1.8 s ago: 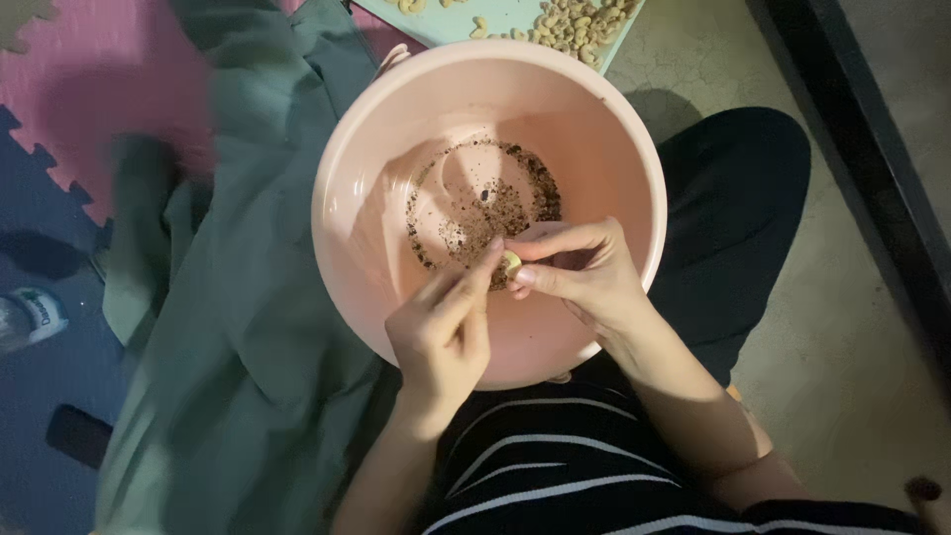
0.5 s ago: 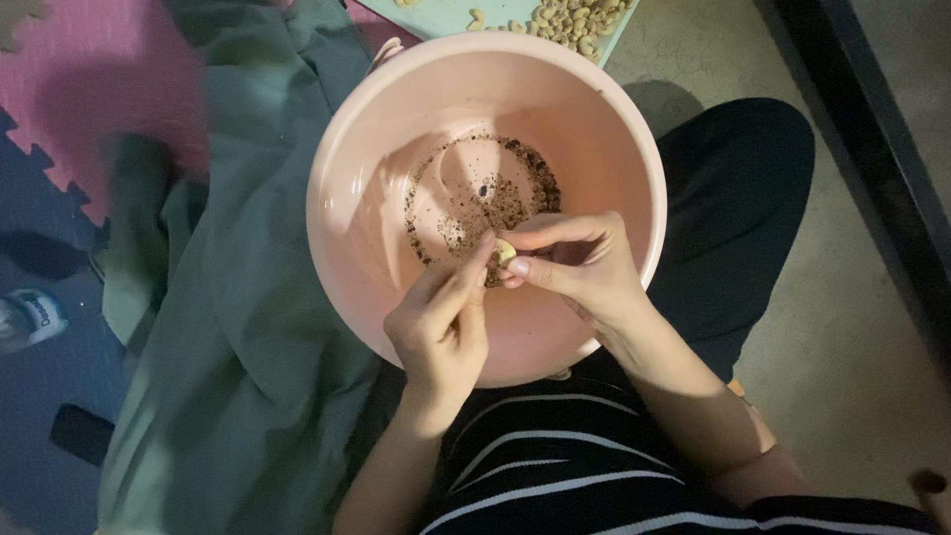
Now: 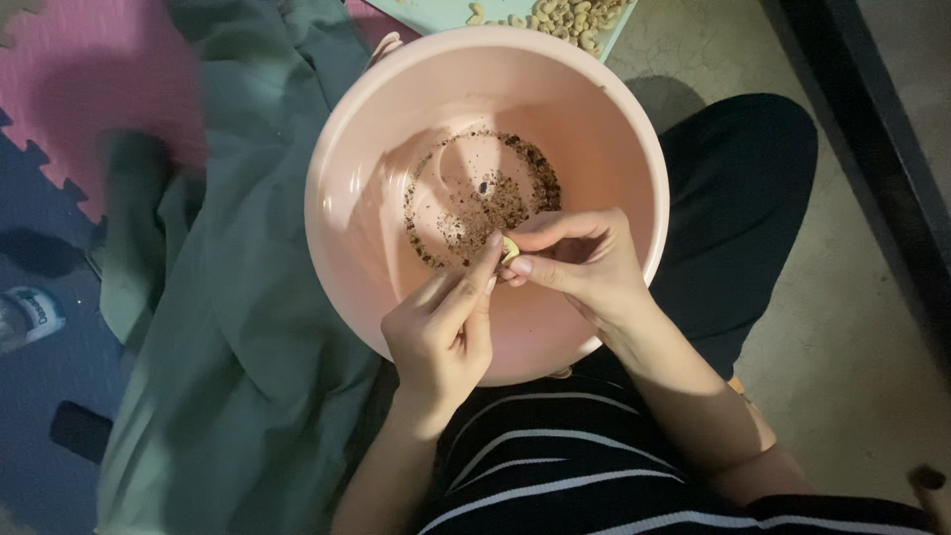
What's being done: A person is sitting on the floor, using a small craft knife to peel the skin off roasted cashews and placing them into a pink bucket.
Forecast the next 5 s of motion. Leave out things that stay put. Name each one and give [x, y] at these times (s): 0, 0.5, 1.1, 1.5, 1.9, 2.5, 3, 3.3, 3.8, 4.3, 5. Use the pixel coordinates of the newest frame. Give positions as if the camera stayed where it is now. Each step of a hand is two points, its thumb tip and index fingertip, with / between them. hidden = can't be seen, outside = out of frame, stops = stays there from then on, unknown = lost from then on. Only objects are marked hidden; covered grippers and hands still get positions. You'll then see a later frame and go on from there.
small craft knife: hidden [475, 274] [468, 275] [464, 275] [487, 269] [461, 274] [482, 272] [498, 276] [500, 279] [468, 280] [486, 280]
right hand: [507, 270]/[509, 238] [506, 275]/[510, 247] [509, 270]/[514, 241] [505, 266]/[513, 238] [504, 262]/[502, 228] [514, 261]/[507, 230] [519, 242]/[506, 221] [520, 246]/[512, 222] [525, 273]/[518, 226] [521, 274]/[527, 223] [520, 272]/[518, 226]

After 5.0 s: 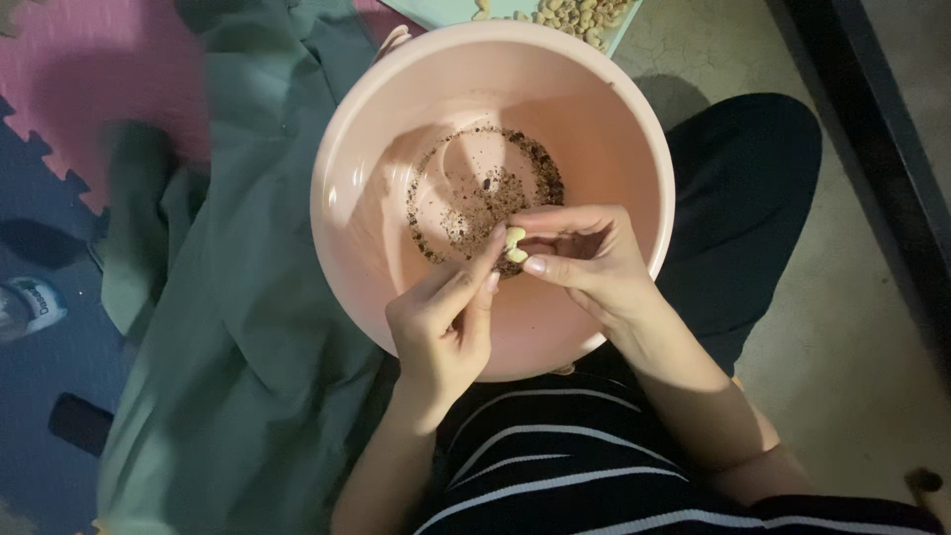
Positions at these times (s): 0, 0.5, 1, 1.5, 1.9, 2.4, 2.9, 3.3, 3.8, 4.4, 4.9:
small craft knife: [492, 273] [468, 275] [478, 269] [495, 277] [498, 275] [468, 276] [485, 270] [498, 274] [497, 273] [469, 278] [482, 272]
cashew nut: [514, 244] [519, 243] [512, 248] [513, 254] [514, 252] [514, 247] [512, 244] [512, 250] [512, 252] [517, 243] [514, 264]
right hand: [524, 267]/[523, 221] [524, 265]/[523, 224] [518, 273]/[512, 226] [512, 280]/[512, 233] [511, 279]/[513, 229] [518, 270]/[515, 229] [509, 270]/[502, 223] [506, 276]/[505, 230] [501, 278]/[501, 232] [506, 265]/[510, 230] [530, 255]/[506, 235]

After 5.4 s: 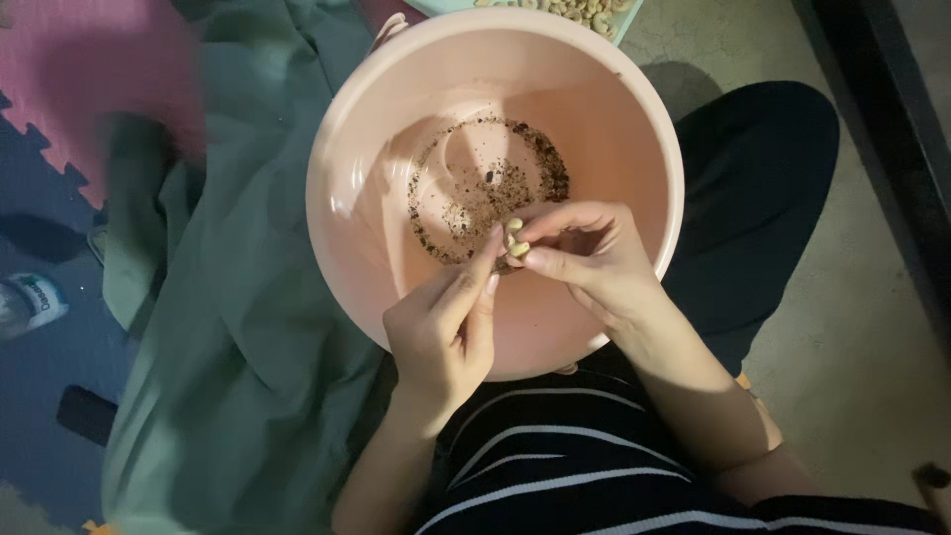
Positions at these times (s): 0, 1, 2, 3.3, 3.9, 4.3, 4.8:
small craft knife: [496, 267] [464, 284] [461, 285] [494, 280] stops
cashew nut: [516, 239] [518, 249] [512, 253] [518, 262] [511, 253] stops
left hand: [486, 272]/[501, 235] [479, 274]/[511, 247] [474, 271]/[509, 245] [489, 284]/[508, 254] [464, 276]/[504, 240] [475, 268]/[503, 235] [479, 273]/[502, 241]
right hand: [515, 261]/[517, 230] [523, 262]/[511, 225] [511, 278]/[507, 227] [518, 284]/[517, 232] [510, 276]/[510, 228] [524, 266]/[509, 225] [523, 261]/[512, 225]

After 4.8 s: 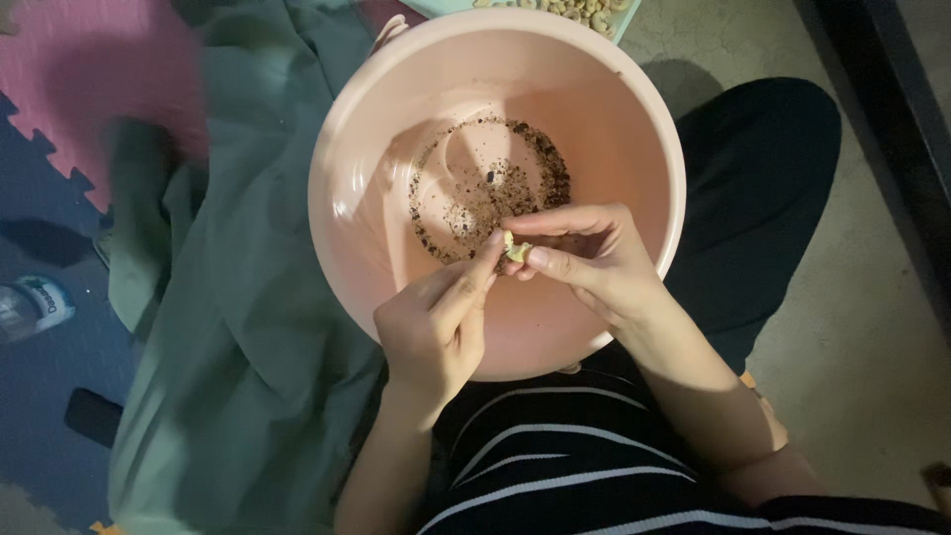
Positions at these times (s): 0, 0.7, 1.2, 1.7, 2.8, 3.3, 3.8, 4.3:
small craft knife: [493, 272] [494, 272] [443, 288] [470, 256] [503, 260] [480, 285] [502, 271] [509, 269]
cashew nut: [514, 248] [512, 253] [490, 236] hidden hidden hidden hidden hidden
cashew nut: hidden hidden hidden hidden outside [564, 211] [533, 241] [532, 249]
left hand: [478, 272]/[501, 240] [477, 274]/[503, 246] [458, 265]/[465, 233] [496, 253]/[470, 214] [505, 270]/[508, 219] [491, 281]/[508, 242] [500, 283]/[513, 234] [503, 274]/[516, 229]
right hand: [523, 260]/[511, 224] [515, 270]/[509, 226] [508, 251]/[494, 235] outside outside [577, 225]/[558, 188] [545, 257]/[528, 222] [539, 254]/[536, 230]

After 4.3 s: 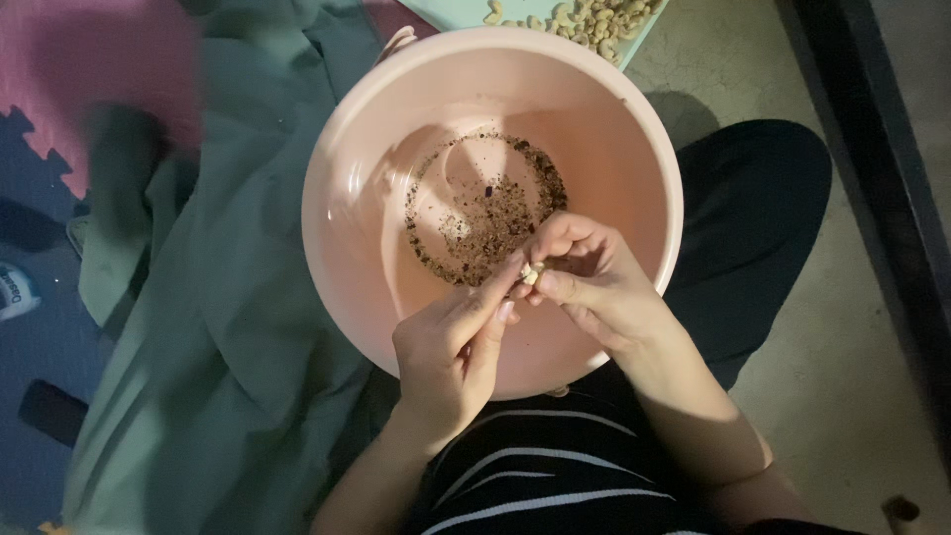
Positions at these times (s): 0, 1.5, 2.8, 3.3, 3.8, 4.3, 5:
small craft knife: [507, 297] [496, 300] [453, 280] [433, 288] [440, 314] [494, 300] [500, 296]
cashew nut: [529, 275] outside hidden hidden hidden hidden hidden
cashew nut: hidden hidden [589, 5] [546, 151] [505, 287] stops
left hand: [500, 302]/[517, 258] [521, 293]/[528, 259] [482, 267]/[475, 269] [487, 281]/[463, 270] [488, 290]/[492, 289] [476, 306]/[498, 261] [474, 304]/[505, 274]
right hand: [536, 281]/[534, 256] outside [588, 18]/outside [475, 294]/[476, 270] [505, 297]/[503, 269] [519, 298]/[503, 250] [517, 297]/[511, 257]

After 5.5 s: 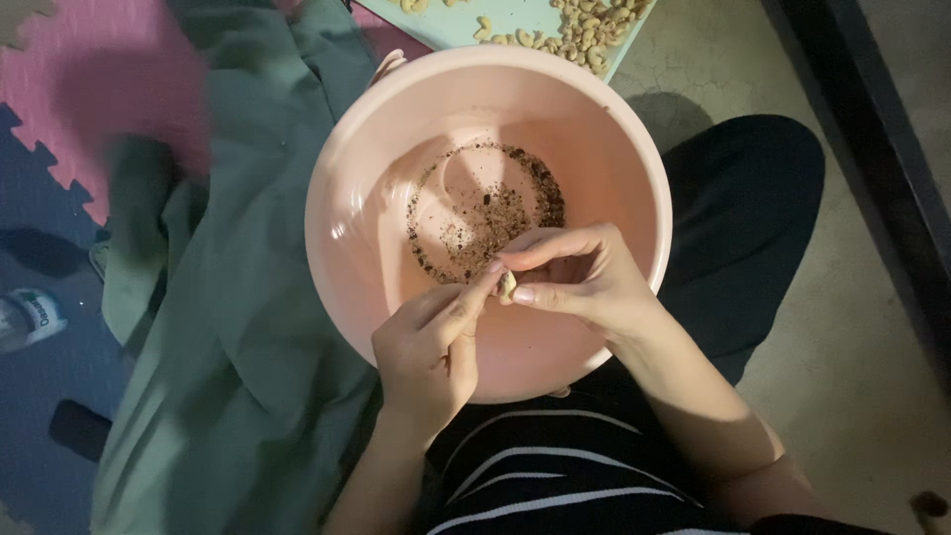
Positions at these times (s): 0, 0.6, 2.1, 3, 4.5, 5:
right hand: [510, 302]/[503, 262] [513, 300]/[505, 261] [517, 293]/[509, 257] [501, 299]/[500, 256] [518, 289]/[508, 268] [522, 285]/[511, 265]

